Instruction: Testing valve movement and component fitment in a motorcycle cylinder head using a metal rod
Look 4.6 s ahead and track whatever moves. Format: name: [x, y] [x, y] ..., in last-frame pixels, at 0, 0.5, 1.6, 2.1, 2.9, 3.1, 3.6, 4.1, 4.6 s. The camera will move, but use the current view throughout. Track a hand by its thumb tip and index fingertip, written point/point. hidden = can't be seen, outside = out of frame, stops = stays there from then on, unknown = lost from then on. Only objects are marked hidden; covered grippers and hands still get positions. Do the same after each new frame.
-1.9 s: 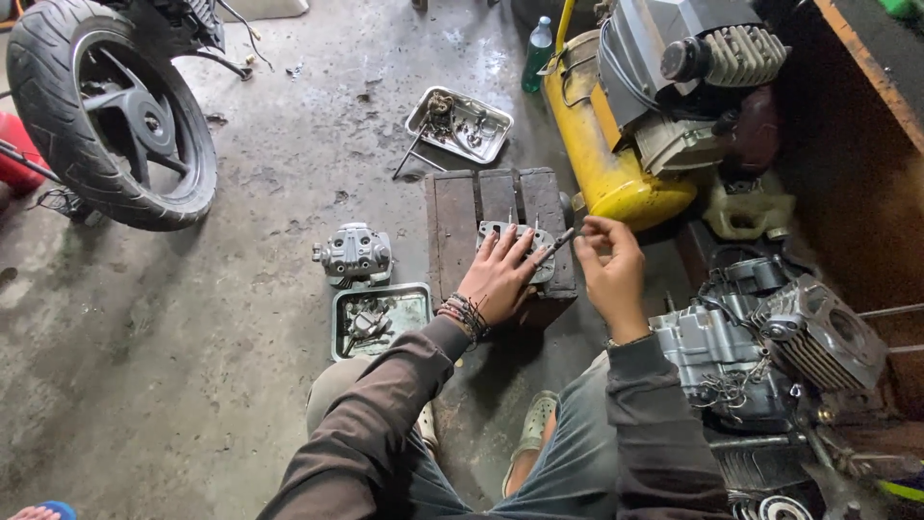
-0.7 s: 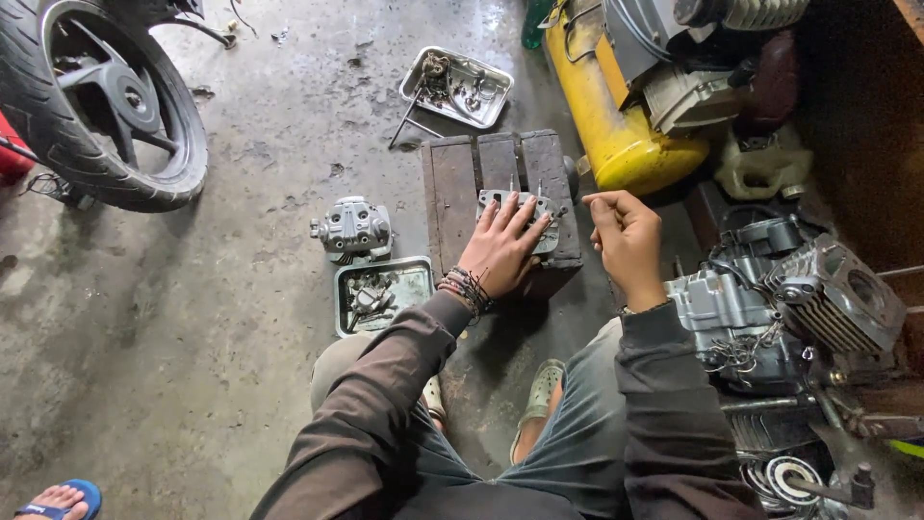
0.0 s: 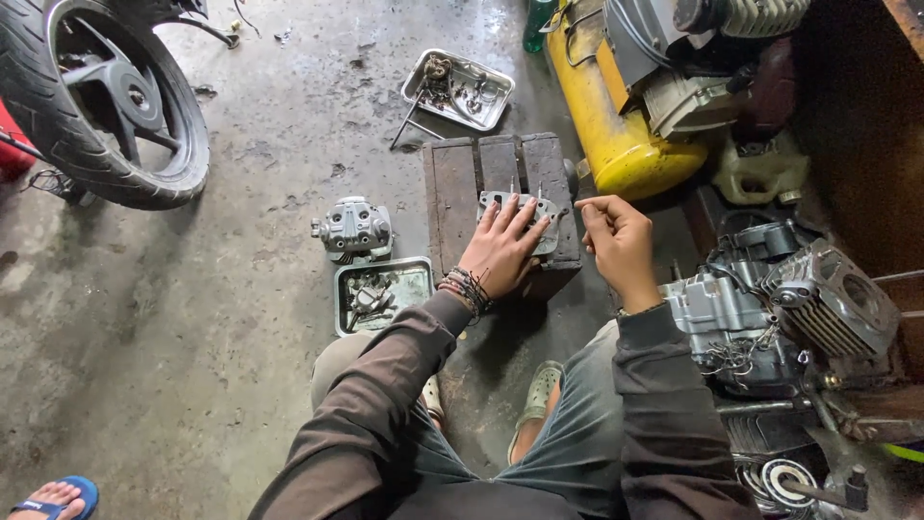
right hand: [587, 205]/[576, 206] [583, 209]/[575, 207] [601, 205]/[585, 207] [585, 209]/[574, 214] [564, 210]/[544, 189] [566, 193]/[531, 190] [566, 190]/[534, 187] [686, 183]/[634, 194] [669, 180]/[623, 192]

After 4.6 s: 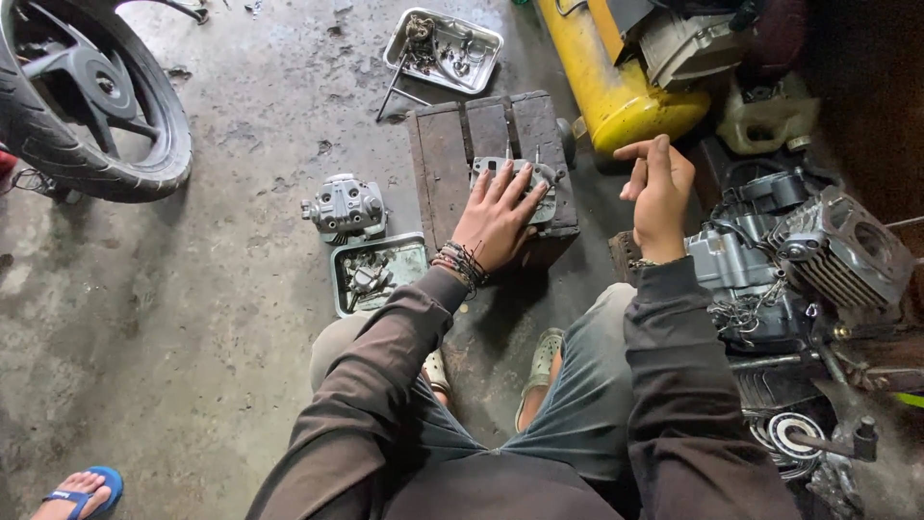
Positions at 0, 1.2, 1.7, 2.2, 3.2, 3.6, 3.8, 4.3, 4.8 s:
dark metal T-handle rod: [554, 178] [554, 178] [547, 175] [553, 178] [550, 182] [552, 182] [553, 180] [552, 182] [513, 184]
silver cylinder head with open combustion chamber: [514, 189] [512, 191] [514, 192] [512, 192] [511, 194] [512, 191] [514, 192] [515, 195] [495, 200]
left hand: [534, 230]/[544, 184] [535, 231]/[544, 184] [536, 234]/[544, 187] [533, 232]/[542, 188] [533, 233]/[544, 187] [531, 232]/[541, 187] [532, 233]/[541, 187] [520, 239]/[531, 164] [503, 242]/[503, 171]
right hand: [667, 134]/[618, 150] [641, 146]/[610, 161] [563, 174]/[555, 168] [582, 165]/[572, 167] [564, 179]/[569, 168] [600, 158]/[597, 159] [594, 166]/[593, 170] [571, 163]/[569, 163] [542, 171]/[531, 172]

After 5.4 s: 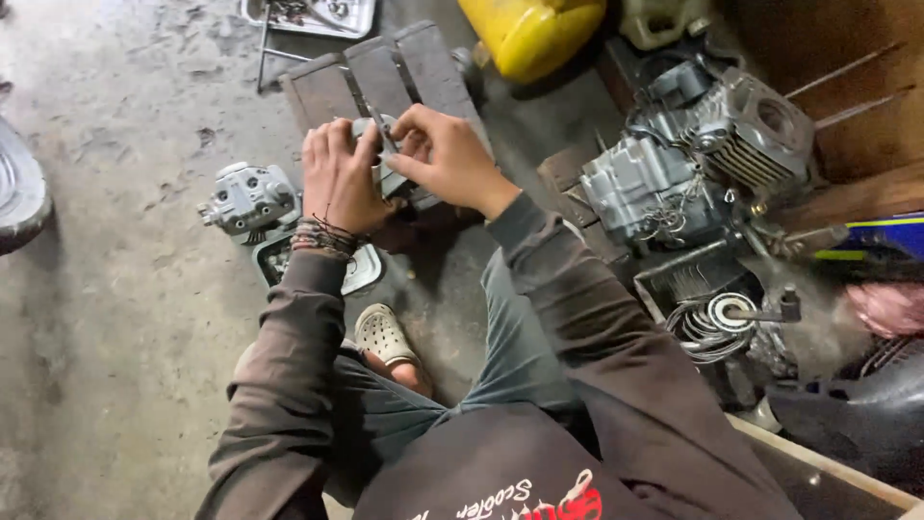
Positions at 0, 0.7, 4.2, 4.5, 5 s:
dark metal T-handle rod: [384, 133] [399, 137] hidden [430, 88] [426, 90]
silver cylinder head with open combustion chamber: [372, 156] [370, 176] [383, 165] stops
left hand: [397, 199]/[373, 128] [409, 194]/[387, 150] [500, 164]/[483, 95] [408, 138]/[405, 114] [381, 167]/[340, 113]

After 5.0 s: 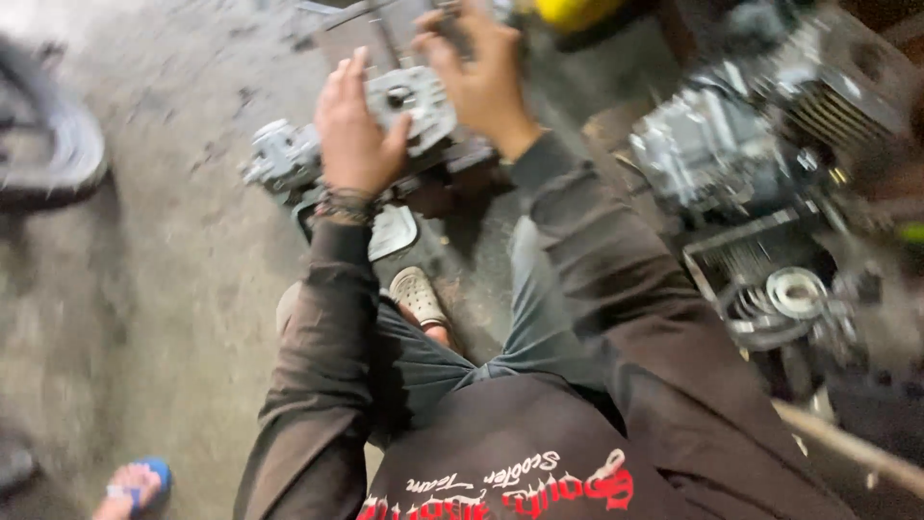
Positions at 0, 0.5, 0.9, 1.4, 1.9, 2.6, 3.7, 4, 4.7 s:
dark metal T-handle rod: [453, 20] outside [402, 37] [416, 45] [420, 33] [444, 37] stops
silver cylinder head with open combustion chamber: [401, 113] [395, 113] [390, 112] [392, 119] [394, 111] [426, 116] stops
left hand: [409, 113]/[365, 53] [403, 122]/[359, 64] [421, 124]/[397, 62] [440, 157]/[388, 59] [431, 140]/[384, 45] [463, 153]/[418, 54] [466, 147]/[437, 68] stops
right hand: [431, 33]/[423, 26] [437, 14]/[425, 3] [400, 55]/[398, 51] [415, 63]/[413, 62] [416, 52]/[414, 51] [447, 54]/[436, 56] outside/[525, 31] outside/[511, 10] [473, 15]/outside

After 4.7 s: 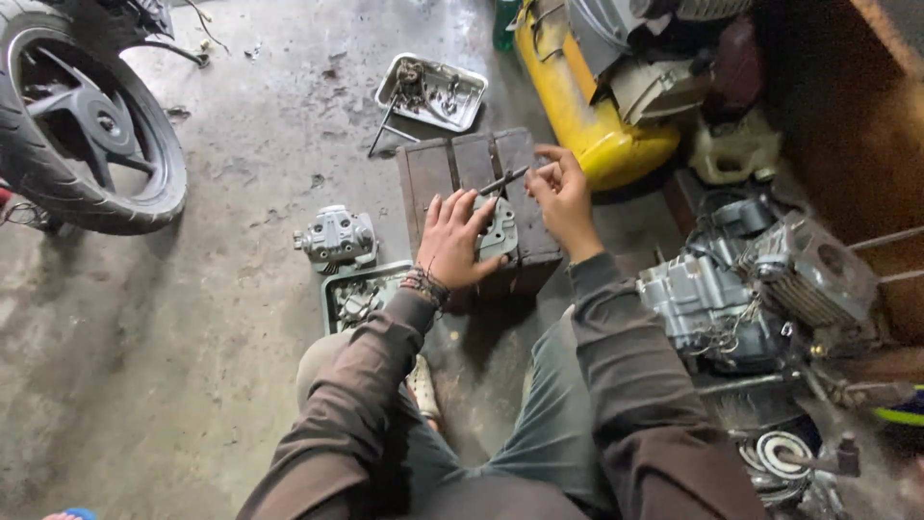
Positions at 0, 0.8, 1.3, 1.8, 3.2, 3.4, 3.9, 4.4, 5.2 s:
right hand: [532, 173]/[537, 153] [530, 174]/[516, 164] [552, 163]/[542, 184] [521, 177]/[517, 173] [581, 154]/[565, 183] [560, 159]/[547, 172] [532, 169]/[523, 153] [572, 154]/[561, 183] [526, 177]/[526, 174]

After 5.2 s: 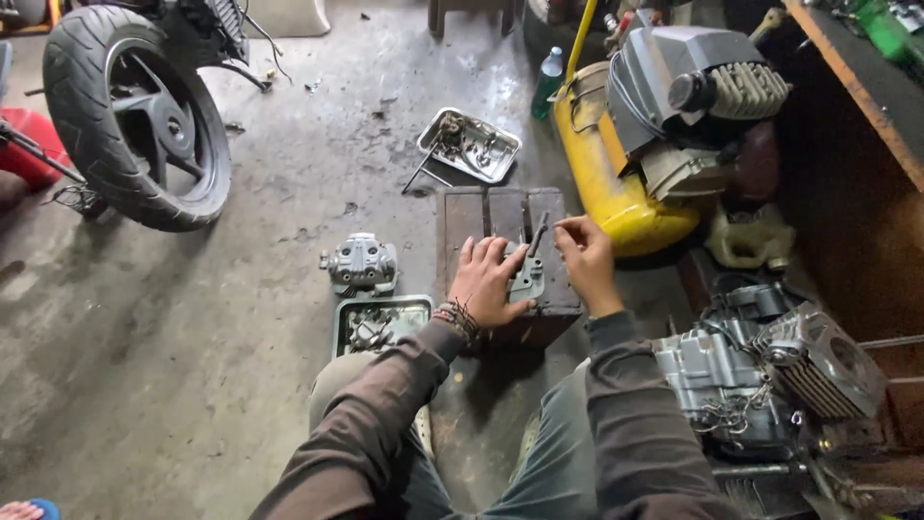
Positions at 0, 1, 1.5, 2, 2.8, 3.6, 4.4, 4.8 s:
right hand: [558, 226]/[558, 223] [602, 215]/[589, 244] [571, 213]/[568, 204] [556, 221]/[546, 215] [615, 208]/[601, 245] [571, 218]/[559, 216] [557, 229]/[558, 210] [569, 222]/[563, 243]

